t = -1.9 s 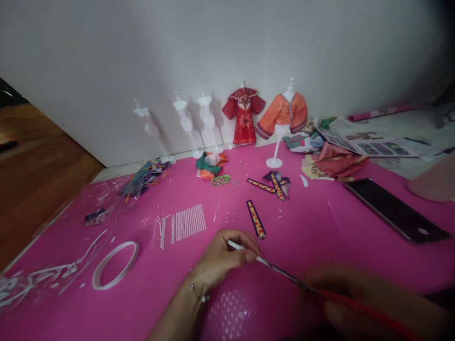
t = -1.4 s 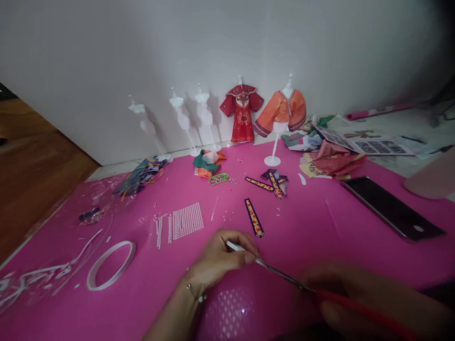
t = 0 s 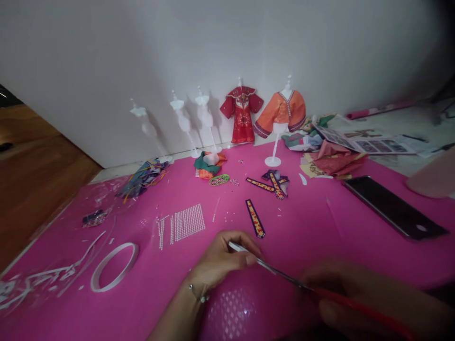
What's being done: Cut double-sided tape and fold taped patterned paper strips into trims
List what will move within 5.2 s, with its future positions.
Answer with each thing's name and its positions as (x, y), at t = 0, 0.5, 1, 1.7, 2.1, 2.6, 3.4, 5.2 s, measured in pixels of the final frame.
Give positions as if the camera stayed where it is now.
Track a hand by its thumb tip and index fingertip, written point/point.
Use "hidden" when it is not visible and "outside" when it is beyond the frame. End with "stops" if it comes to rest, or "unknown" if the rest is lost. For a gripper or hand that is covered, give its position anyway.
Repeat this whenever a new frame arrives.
red-handled scissors: (320, 292) (320, 292) (322, 289) (321, 288) (321, 287) (321, 288) (321, 288) (268, 194)
small thin roll of double-sided tape: (240, 249) (240, 248) (242, 246) (242, 246) (242, 247) (242, 246) (242, 247) (224, 222)
left hand: (259, 263)/(258, 258) (259, 259)/(257, 256) (256, 253)/(254, 254) (257, 253)/(254, 254) (257, 253)/(255, 254) (257, 253)/(254, 254) (255, 253)/(255, 253) (216, 221)/(218, 213)
right hand: (315, 308)/(301, 314) (316, 316)/(303, 319) (314, 307)/(300, 310) (313, 301)/(305, 316) (314, 304)/(306, 315) (315, 307)/(313, 320) (312, 305)/(316, 322) (256, 209)/(250, 189)

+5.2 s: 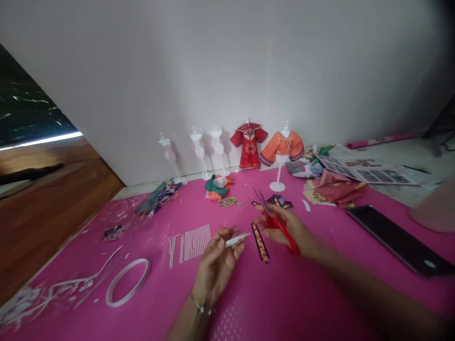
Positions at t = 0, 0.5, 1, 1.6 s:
red-handled scissors: (272, 219) (278, 238) (271, 245) (274, 248)
small thin roll of double-sided tape: (234, 242) (244, 244) (255, 248) (262, 253)
left hand: (227, 241)/(229, 234) (235, 240)/(241, 225) (245, 252)/(248, 226) (270, 269)/(258, 238)
right hand: (262, 231)/(257, 212) (260, 246)/(261, 218) (257, 249)/(259, 227) (266, 251)/(260, 235)

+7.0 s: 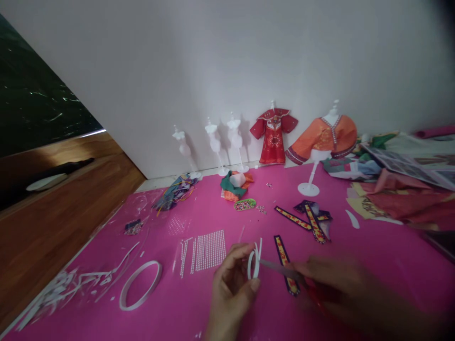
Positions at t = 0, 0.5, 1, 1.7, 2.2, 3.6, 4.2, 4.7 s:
red-handled scissors: hidden (305, 279) (310, 265) (303, 285) (291, 312) outside outside outside
small thin roll of double-sided tape: (253, 265) (253, 264) (251, 258) (255, 276) stops
short sliver of white tape: hidden hidden hidden (252, 264) (238, 301) outside outside (309, 276)
left hand: (256, 279)/(250, 249) (256, 279)/(250, 249) (255, 267)/(253, 251) (248, 281)/(249, 280) (242, 309)/(240, 313) outside outside (293, 333)/(299, 329)

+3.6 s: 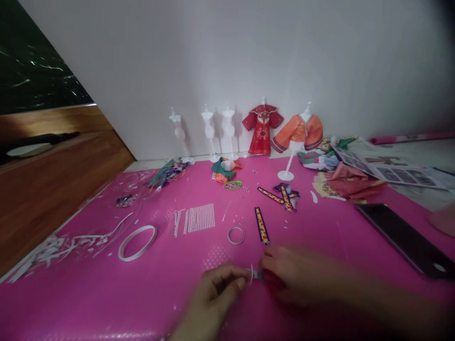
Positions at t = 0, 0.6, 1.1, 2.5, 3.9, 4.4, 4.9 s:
red-handled scissors: (266, 278) (278, 275) (278, 275) hidden hidden hidden hidden
short sliver of white tape: (252, 275) (270, 265) (275, 224) (268, 233) stops
left hand: (249, 281)/(253, 287) (269, 276)/(271, 274) (260, 256)/(264, 257) (272, 262)/(277, 255) (264, 273)/(275, 262) (264, 272)/(275, 262) (268, 269)/(276, 260)
right hand: (280, 291)/(270, 280) (271, 258)/(271, 261) (273, 221)/(280, 227) (268, 229)/(273, 234) stops

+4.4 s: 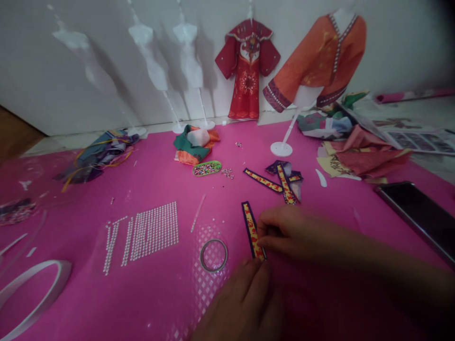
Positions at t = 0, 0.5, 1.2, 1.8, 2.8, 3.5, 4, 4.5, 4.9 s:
left hand: (259, 312)/(273, 288) (265, 312)/(276, 288) (256, 312)/(275, 288) (255, 313)/(272, 288) (254, 311)/(273, 288) (254, 309)/(268, 277) (255, 310)/(271, 289) stops

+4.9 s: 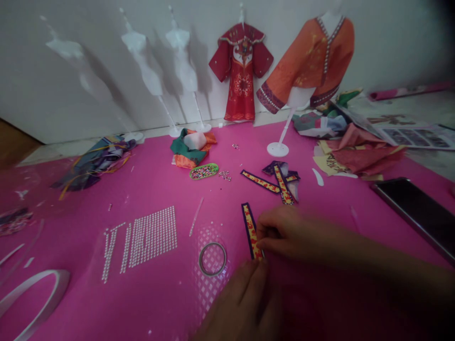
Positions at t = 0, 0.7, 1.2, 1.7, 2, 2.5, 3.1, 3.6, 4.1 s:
left hand: (258, 316)/(274, 293) (269, 312)/(276, 291) (270, 317)/(276, 293) (270, 312)/(276, 293) (270, 312)/(276, 292) (274, 314)/(277, 293) (271, 315)/(275, 294) (271, 318)/(274, 294) (277, 316)/(274, 292)
right hand: (262, 241)/(264, 249) (263, 241)/(264, 248) (264, 241)/(263, 247) (265, 240)/(262, 247) (266, 241)/(263, 248) (265, 238)/(265, 245) (265, 238)/(266, 244) (258, 230)/(263, 234) (256, 234)/(262, 235)

